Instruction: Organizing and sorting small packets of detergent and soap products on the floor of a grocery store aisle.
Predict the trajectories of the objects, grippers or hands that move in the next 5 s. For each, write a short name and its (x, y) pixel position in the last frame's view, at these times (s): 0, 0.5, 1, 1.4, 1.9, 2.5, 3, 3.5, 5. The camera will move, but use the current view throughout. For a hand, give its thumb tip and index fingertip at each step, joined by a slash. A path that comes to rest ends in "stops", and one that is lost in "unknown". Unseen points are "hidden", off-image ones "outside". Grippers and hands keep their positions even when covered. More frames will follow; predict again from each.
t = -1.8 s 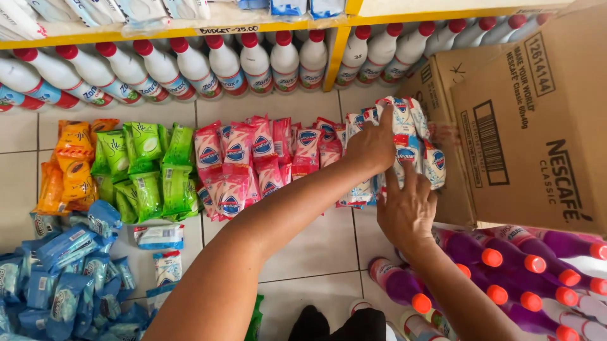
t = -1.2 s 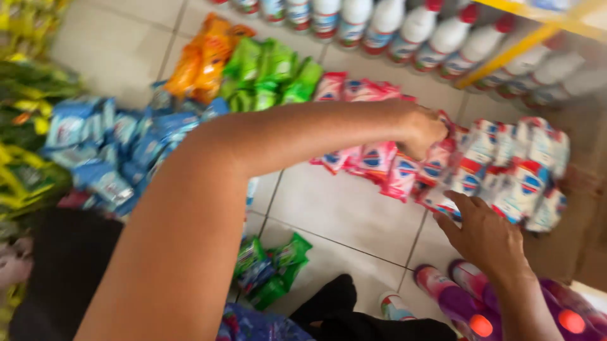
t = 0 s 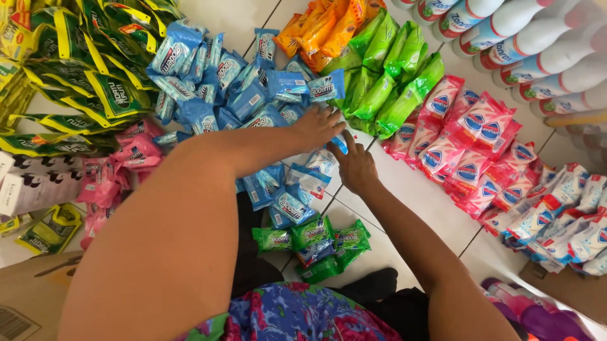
white and blue Safeguard sachet strip: (339, 143) (342, 147) (396, 168) (410, 180) (384, 192) (405, 187) (397, 195) (387, 206) (447, 198)
white and blue Safeguard sachet strip: (321, 163) (321, 163) (321, 163) (321, 163) (341, 170) (416, 168) (449, 202) (426, 180) (486, 196)
white Safeguard sachet with red edge: (307, 181) (307, 181) (307, 181) (307, 181) (307, 181) (307, 181) (307, 181) (307, 181) (499, 170)
left hand: (324, 140)/(342, 124) (328, 147)/(334, 135) (381, 151)/(378, 168) (402, 174)/(409, 159) (327, 173)/(345, 152) (404, 167)/(420, 150) (459, 174)/(463, 158) (441, 159)/(446, 133) (441, 202)/(435, 164)
right hand: (344, 169)/(329, 144) (349, 177)/(341, 162) (411, 179)/(412, 165) (423, 188)/(419, 178) (393, 201)/(386, 188) (408, 194)/(403, 180) (451, 174)/(440, 153) (414, 191)/(405, 166) (488, 185)/(486, 165)

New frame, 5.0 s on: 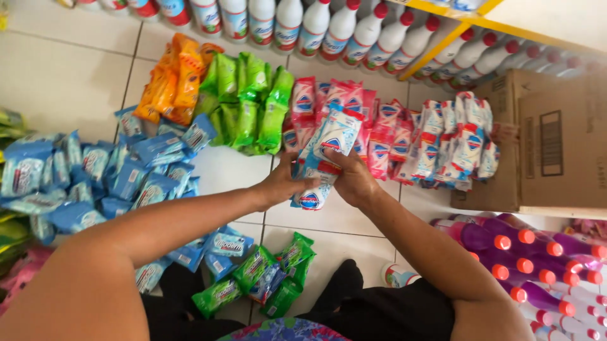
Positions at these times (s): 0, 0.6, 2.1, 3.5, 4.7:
white and blue Safeguard sachet strip: (318, 175) (435, 139) hidden hidden (467, 130)
white and blue Safeguard sachet strip: (327, 159) (453, 122) hidden hidden (471, 127)
white Safeguard sachet with red edge: (339, 134) (479, 92) hidden hidden (474, 105)
long green Bioderm sachet strip: (289, 273) (289, 273) (289, 273) (308, 238) (386, 150)
blue Safeguard sachet strip: (267, 285) (267, 285) (267, 285) (267, 251) (291, 245)
left hand: (317, 181)/(304, 155) (436, 145)/(419, 132) (295, 160)/(302, 148) (254, 250)/(263, 243) (375, 194)/(395, 122)
right hand: (329, 151)/(325, 136) (453, 110)/(453, 101) (377, 129)/(379, 125) (331, 223)/(315, 208) (384, 169)/(396, 135)

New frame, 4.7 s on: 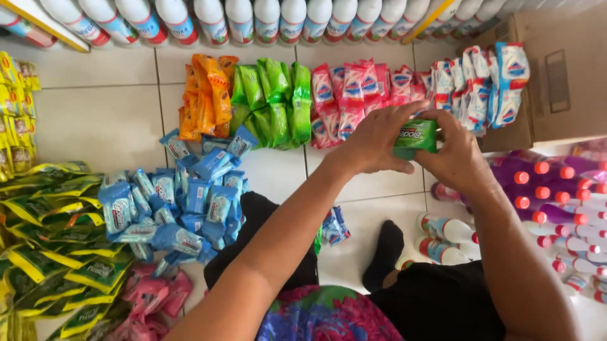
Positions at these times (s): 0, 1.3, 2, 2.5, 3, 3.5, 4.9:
long green Bioderm sachet strip: (415, 137) (328, 135) (308, 125) (314, 138) (325, 144) (324, 147) (364, 112)
left hand: (410, 179)/(419, 108) (320, 113)/(345, 98) (288, 93)/(315, 76) (313, 106)/(316, 86) (319, 99)/(337, 99) (302, 88)/(339, 93) (374, 136)/(344, 86)
right hand: (416, 155)/(421, 121) (349, 186)/(327, 188) (354, 176)/(347, 177) (405, 165)/(403, 160) (364, 120)/(364, 108) (333, 151)/(343, 108) (387, 100)/(367, 86)

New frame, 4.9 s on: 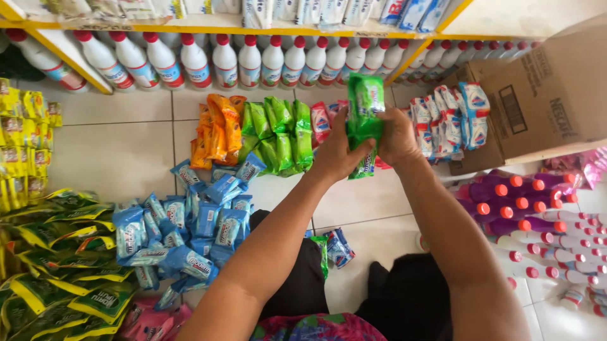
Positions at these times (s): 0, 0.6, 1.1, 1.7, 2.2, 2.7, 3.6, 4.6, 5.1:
long green Bioderm sachet strip: (365, 121) (393, 179) (405, 200) (397, 201) (396, 198) (406, 193) (416, 187) stops
short green Bioderm sachet strip: (321, 254) (321, 254) (321, 254) (321, 254) (321, 254) (321, 254) (317, 270) (336, 173) (364, 166)
left hand: (374, 142)/(345, 102) (408, 177)/(383, 162) (427, 209)/(398, 192) (420, 204)/(387, 188) (407, 205)/(393, 207) (320, 247)/(301, 234) (313, 280)/(305, 276) (312, 157)/(318, 157) (343, 175)/(323, 156)
right hand: (382, 112)/(365, 102) (402, 158)/(394, 160) (415, 185)/(408, 186) (399, 188)/(399, 190) (386, 177)/(401, 175) (388, 167)/(399, 149) (317, 240)/(315, 237) (358, 180)/(348, 175) (371, 142)/(368, 143)

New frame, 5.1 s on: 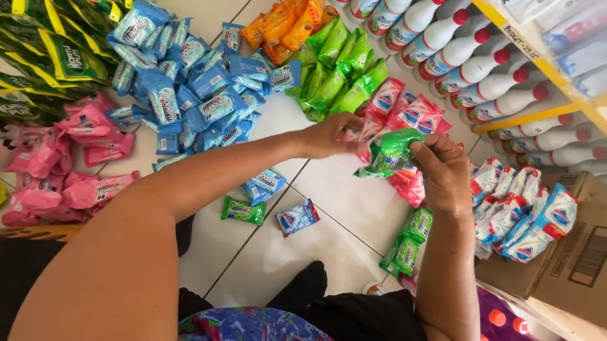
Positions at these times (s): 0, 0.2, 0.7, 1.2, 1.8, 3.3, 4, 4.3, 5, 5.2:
short green Bioderm sachet strip: (389, 153) (394, 154) (382, 180) (376, 233) (398, 238) (394, 251) stops
single green Bioderm sachet: (244, 210) (244, 210) (244, 210) (244, 210) (244, 210) (260, 225) (423, 240) (421, 240) (414, 250) (414, 250)
blue Safeguard sachet strip: (298, 218) (298, 218) (298, 218) (298, 218) (298, 218) (298, 218) (298, 218) (298, 218) (305, 231) (321, 223)
left hand: (362, 152)/(363, 124) (371, 197)/(393, 131) (379, 186)/(376, 164) (368, 223)/(362, 219) (394, 233)/(383, 212) (255, 242)/(244, 234) (405, 274)/(409, 250) (394, 261)/(402, 242) (293, 246)/(303, 217) (308, 236)/(314, 211)
right hand: (418, 145)/(415, 143) (422, 147)/(415, 146) (413, 172)/(413, 163) (363, 247)/(365, 242) (382, 265)/(394, 251) (269, 239)/(276, 244) (416, 245)/(429, 237) (413, 245)/(442, 234) (313, 232)/(318, 229) (326, 224)/(329, 220)

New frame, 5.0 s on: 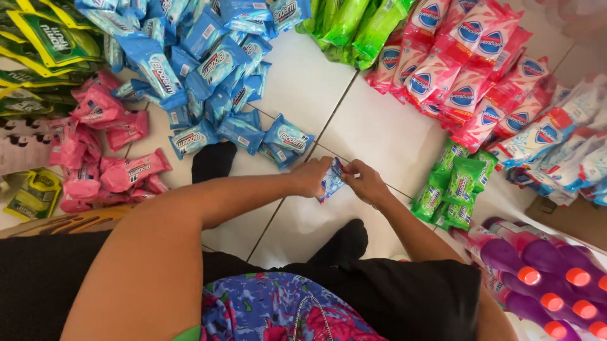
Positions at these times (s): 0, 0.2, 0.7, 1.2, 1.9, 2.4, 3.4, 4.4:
blue Safeguard sachet strip: (331, 179) (346, 169) (420, 167) (458, 172) outside outside hidden outside
light blue Bioderm sachet strip: (287, 141) (287, 141) (287, 141) (287, 141) (287, 141) (287, 141) (291, 154) (343, 90)
left hand: (323, 194)/(329, 161) (336, 182)/(340, 154) (400, 179)/(400, 161) (430, 188)/(436, 153) outside (577, 173)/(597, 169) (276, 155)/(290, 134) (402, 72)/(367, 18)
right hand: (342, 177)/(347, 172) (355, 167)/(359, 162) (436, 150)/(435, 135) (448, 177)/(442, 165) outside outside (308, 172)/(307, 158) (348, 128)/(367, 94)

